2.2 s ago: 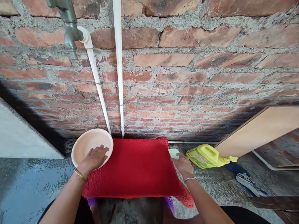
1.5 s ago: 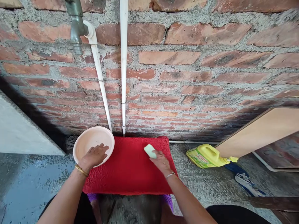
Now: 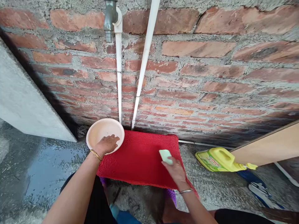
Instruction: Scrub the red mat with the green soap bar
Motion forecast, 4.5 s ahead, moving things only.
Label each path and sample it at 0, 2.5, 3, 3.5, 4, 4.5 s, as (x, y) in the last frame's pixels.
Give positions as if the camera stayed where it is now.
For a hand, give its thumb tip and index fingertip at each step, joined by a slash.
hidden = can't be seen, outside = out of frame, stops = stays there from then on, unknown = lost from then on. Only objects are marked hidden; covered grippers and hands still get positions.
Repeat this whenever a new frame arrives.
pale green soap bar: (166, 157) (97, 167) (149, 180) (171, 171) (128, 164) (187, 167)
left hand: (115, 145)/(118, 141) (98, 142)/(101, 137) (102, 142)/(105, 137) (104, 142)/(107, 138) (104, 142)/(107, 137) (108, 143)/(111, 138)
right hand: (163, 162)/(162, 158) (103, 174)/(99, 168) (155, 188)/(148, 180) (173, 180)/(169, 173) (134, 173)/(129, 166) (190, 174)/(187, 166)

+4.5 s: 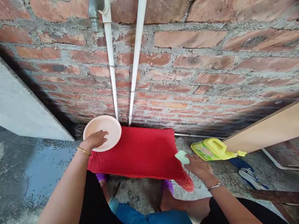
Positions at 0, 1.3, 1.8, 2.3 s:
pale green soap bar: (183, 157) (166, 161) (167, 171) (175, 168)
left hand: (105, 139)/(108, 134) (111, 140)/(114, 137) (113, 139)/(115, 135) (108, 141)/(111, 137)
right hand: (185, 164)/(182, 157) (171, 170)/(168, 160) (175, 182)/(165, 168) (182, 176)/(173, 165)

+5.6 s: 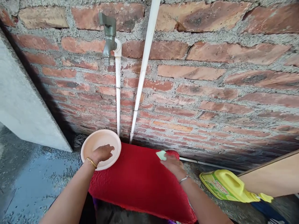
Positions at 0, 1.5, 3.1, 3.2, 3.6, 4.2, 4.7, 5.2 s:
pale green soap bar: (162, 156) (124, 162) hidden (162, 174) (121, 175) (171, 184) (119, 179) hidden
right hand: (157, 160)/(157, 155) (129, 171)/(125, 161) unknown

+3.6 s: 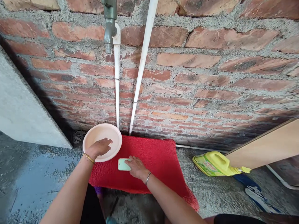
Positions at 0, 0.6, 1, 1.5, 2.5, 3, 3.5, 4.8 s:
pale green soap bar: (125, 164) (170, 167) (123, 168) hidden hidden (125, 190) (191, 190) (124, 157)
right hand: (132, 170)/(125, 163) (180, 177)/(171, 166) (132, 174)/(125, 168) unknown

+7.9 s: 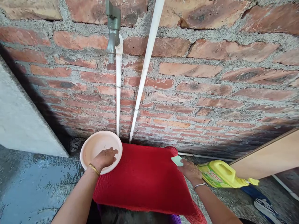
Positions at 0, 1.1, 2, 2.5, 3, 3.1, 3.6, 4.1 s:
pale green soap bar: hidden (171, 164) (185, 174) (126, 161) (180, 171) (186, 174) (105, 193) hidden
left hand: (113, 159)/(118, 155) (113, 159)/(117, 155) (113, 159)/(117, 154) (111, 159)/(115, 154) (111, 159)/(115, 154) (111, 159)/(115, 155) (107, 161)/(111, 156) (113, 161)/(116, 156)

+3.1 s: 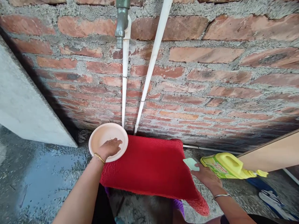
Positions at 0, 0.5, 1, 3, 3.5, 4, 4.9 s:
pale green soap bar: (192, 164) (113, 178) hidden (180, 179) (109, 169) (199, 177) hidden
left hand: (118, 149)/(121, 145) (115, 150)/(118, 146) (120, 150)/(123, 146) (110, 150)/(113, 145) (110, 150)/(114, 145) (117, 150)/(121, 145) (127, 156)/(130, 153)
right hand: (191, 169)/(191, 165) (121, 188)/(117, 178) unknown

